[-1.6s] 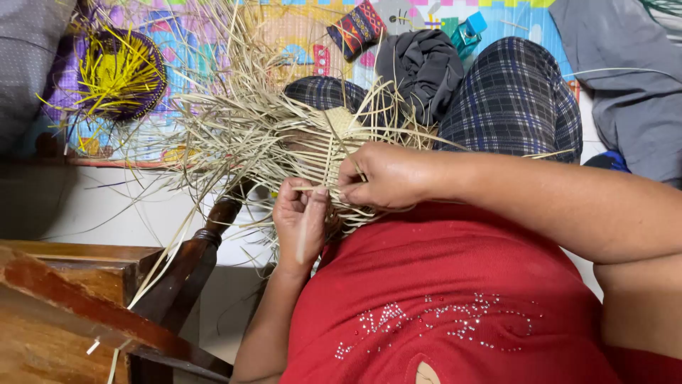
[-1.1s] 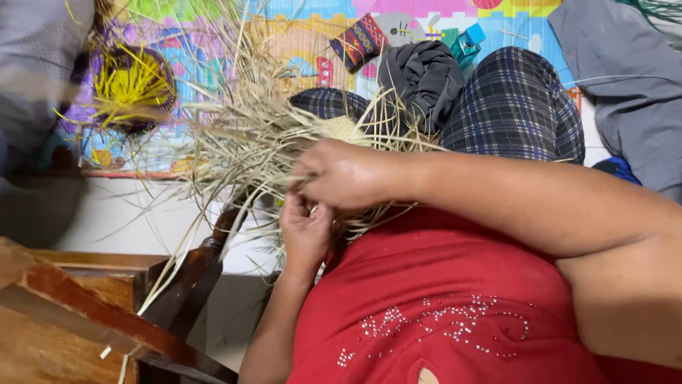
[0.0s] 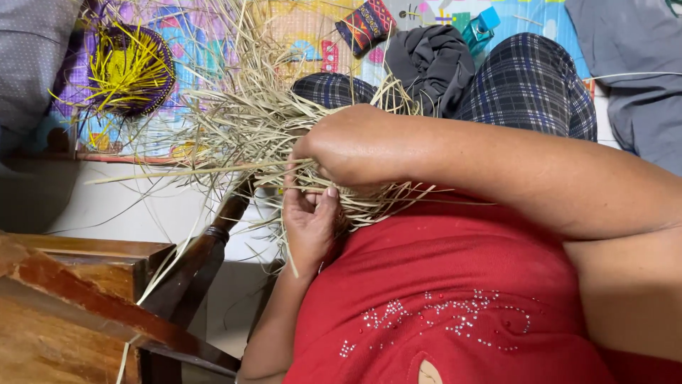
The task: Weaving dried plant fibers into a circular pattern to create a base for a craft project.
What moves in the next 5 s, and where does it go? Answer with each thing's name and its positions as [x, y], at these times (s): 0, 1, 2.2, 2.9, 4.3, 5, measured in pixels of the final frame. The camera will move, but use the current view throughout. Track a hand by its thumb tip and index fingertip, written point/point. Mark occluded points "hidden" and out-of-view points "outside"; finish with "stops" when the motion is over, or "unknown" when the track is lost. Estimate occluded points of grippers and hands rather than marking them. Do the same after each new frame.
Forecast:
partly woven straw base with loose fibers: [298, 144] [294, 144] [304, 150] [323, 146] [322, 147] [311, 152]
left hand: [335, 191]/[291, 162] [333, 192]/[312, 174] [327, 191]/[321, 194] [321, 184]/[290, 157] [326, 182]/[292, 157] [327, 186]/[304, 161]
right hand: [322, 159]/[303, 158] [312, 167]/[303, 166] [321, 189]/[328, 185] [355, 195]/[369, 188] [350, 178]/[347, 181] [338, 168]/[322, 167]

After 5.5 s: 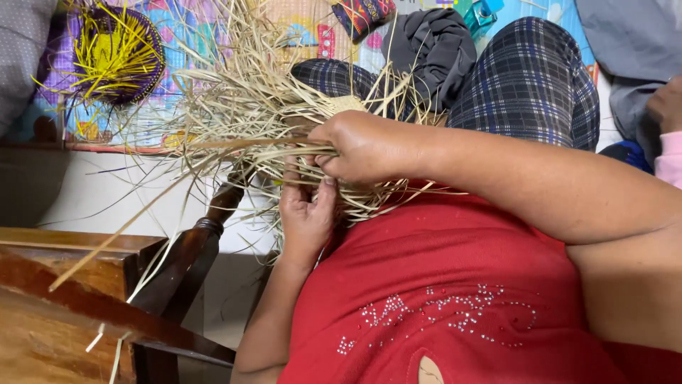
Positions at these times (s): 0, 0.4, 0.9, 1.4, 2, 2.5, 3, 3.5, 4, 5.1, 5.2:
left hand: [328, 180]/[293, 147] [322, 185]/[307, 155] [321, 179]/[316, 167] [317, 176]/[278, 155] [315, 182]/[339, 182] [322, 181]/[319, 165] [317, 179]/[320, 165] [318, 179]/[306, 160] [326, 180]/[307, 160] [326, 169]/[284, 130] [338, 176]/[286, 128]
right hand: [331, 160]/[311, 149] [325, 177]/[305, 164] [357, 183]/[347, 186] [355, 182]/[340, 165] [310, 178]/[311, 183] [332, 159]/[303, 145] [317, 173]/[295, 161] [327, 168]/[295, 150] [329, 164]/[305, 153] [335, 201]/[313, 206] [340, 196]/[327, 190]

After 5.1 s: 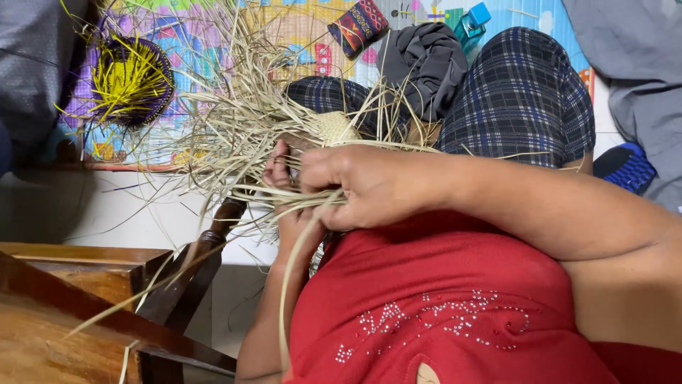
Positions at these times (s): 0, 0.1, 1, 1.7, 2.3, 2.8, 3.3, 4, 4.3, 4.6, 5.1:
left hand: [323, 175]/[282, 139] [335, 181]/[284, 137] [321, 177]/[287, 152] [329, 184]/[321, 164] [322, 176]/[316, 160] [316, 169]/[294, 138] [319, 162]/[281, 135] [328, 165]/[284, 142] [327, 161]/[304, 134] [331, 158]/[305, 133] [333, 165]/[288, 148]
right hand: [329, 206]/[308, 211] [333, 200]/[320, 195] [341, 188]/[343, 185] [284, 164]/[265, 166] [322, 156]/[298, 149] [332, 176]/[310, 170] [353, 179]/[355, 179] [348, 166]/[346, 152] [335, 159]/[342, 164] [326, 159]/[335, 165] [346, 172]/[341, 158]

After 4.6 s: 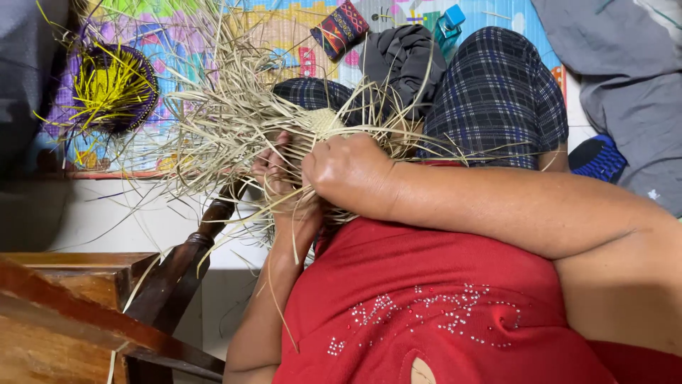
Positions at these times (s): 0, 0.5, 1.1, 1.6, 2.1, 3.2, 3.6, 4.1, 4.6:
partly woven straw base with loose fibers: [304, 146] [303, 147] [301, 150] [300, 150] [301, 153] [291, 159] [300, 156] [296, 154] [294, 154]
left hand: [317, 160]/[291, 136] [320, 167]/[274, 151] [311, 165]/[290, 142] [312, 169]/[291, 141] [312, 170]/[290, 143] [306, 174]/[302, 155] [299, 174]/[276, 141] [304, 176]/[276, 142] [309, 166]/[276, 136]
right hand: [313, 161]/[321, 167] [333, 173]/[327, 160] [329, 159]/[332, 161] [329, 159]/[333, 163] [334, 180]/[330, 165] [305, 173]/[293, 169] [336, 178]/[334, 173] [330, 166]/[328, 165] [331, 174]/[326, 161]

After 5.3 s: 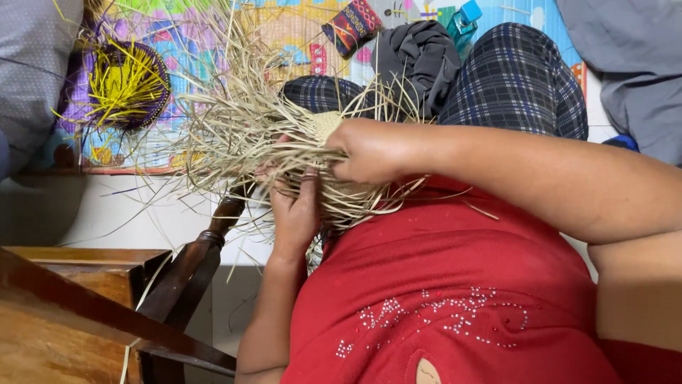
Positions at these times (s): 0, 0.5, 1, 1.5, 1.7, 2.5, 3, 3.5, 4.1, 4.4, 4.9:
partly woven straw base with loose fibers: [309, 153] [301, 153] [306, 156] [302, 154] [298, 153] [309, 151] [292, 151] [299, 156] stops
left hand: [311, 169]/[281, 138] [315, 180]/[297, 156] [311, 173]/[286, 139] [311, 178]/[279, 149] [322, 172]/[278, 145] [318, 168]/[277, 153] [318, 173]/[278, 160] [312, 171]/[264, 131] [316, 173]/[268, 145] [315, 169]/[288, 141] [309, 165]/[276, 133]
right hand: [344, 172]/[337, 169] [320, 159]/[310, 156] [335, 182]/[327, 180] [341, 155]/[323, 160] [317, 159]/[316, 161] [332, 170]/[345, 177] [302, 163]/[308, 163] [315, 174]/[306, 163] [318, 159]/[310, 157] [310, 171]/[303, 165] [310, 167]/[297, 169]

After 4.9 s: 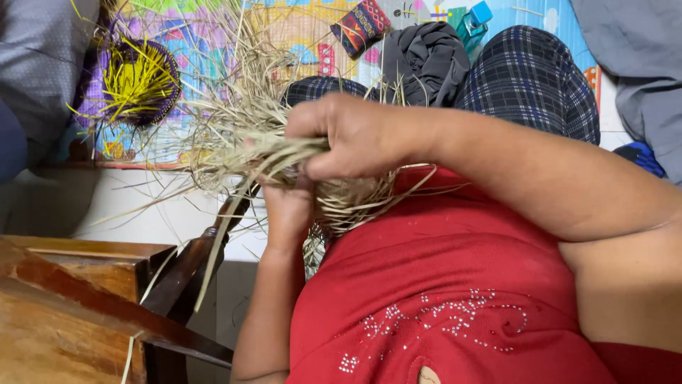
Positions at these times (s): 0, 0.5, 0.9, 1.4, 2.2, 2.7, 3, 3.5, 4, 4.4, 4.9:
left hand: [310, 162]/[276, 128] [311, 163]/[296, 153] [321, 160]/[284, 146] [320, 163]/[294, 131] [308, 169]/[295, 142] [312, 163]/[262, 134] [308, 163]/[268, 154] [312, 166]/[273, 145] [313, 166]/[276, 155] [308, 163]/[273, 153] [315, 156]/[253, 151]
right hand: [310, 164]/[296, 166] [336, 168]/[334, 160] [309, 159]/[314, 163] [314, 160]/[308, 152] [312, 164]/[303, 159] [340, 165]/[342, 152] [332, 164]/[336, 157] [297, 159]/[305, 159] [308, 162]/[305, 153] [320, 162]/[306, 160] [330, 154]/[328, 149]

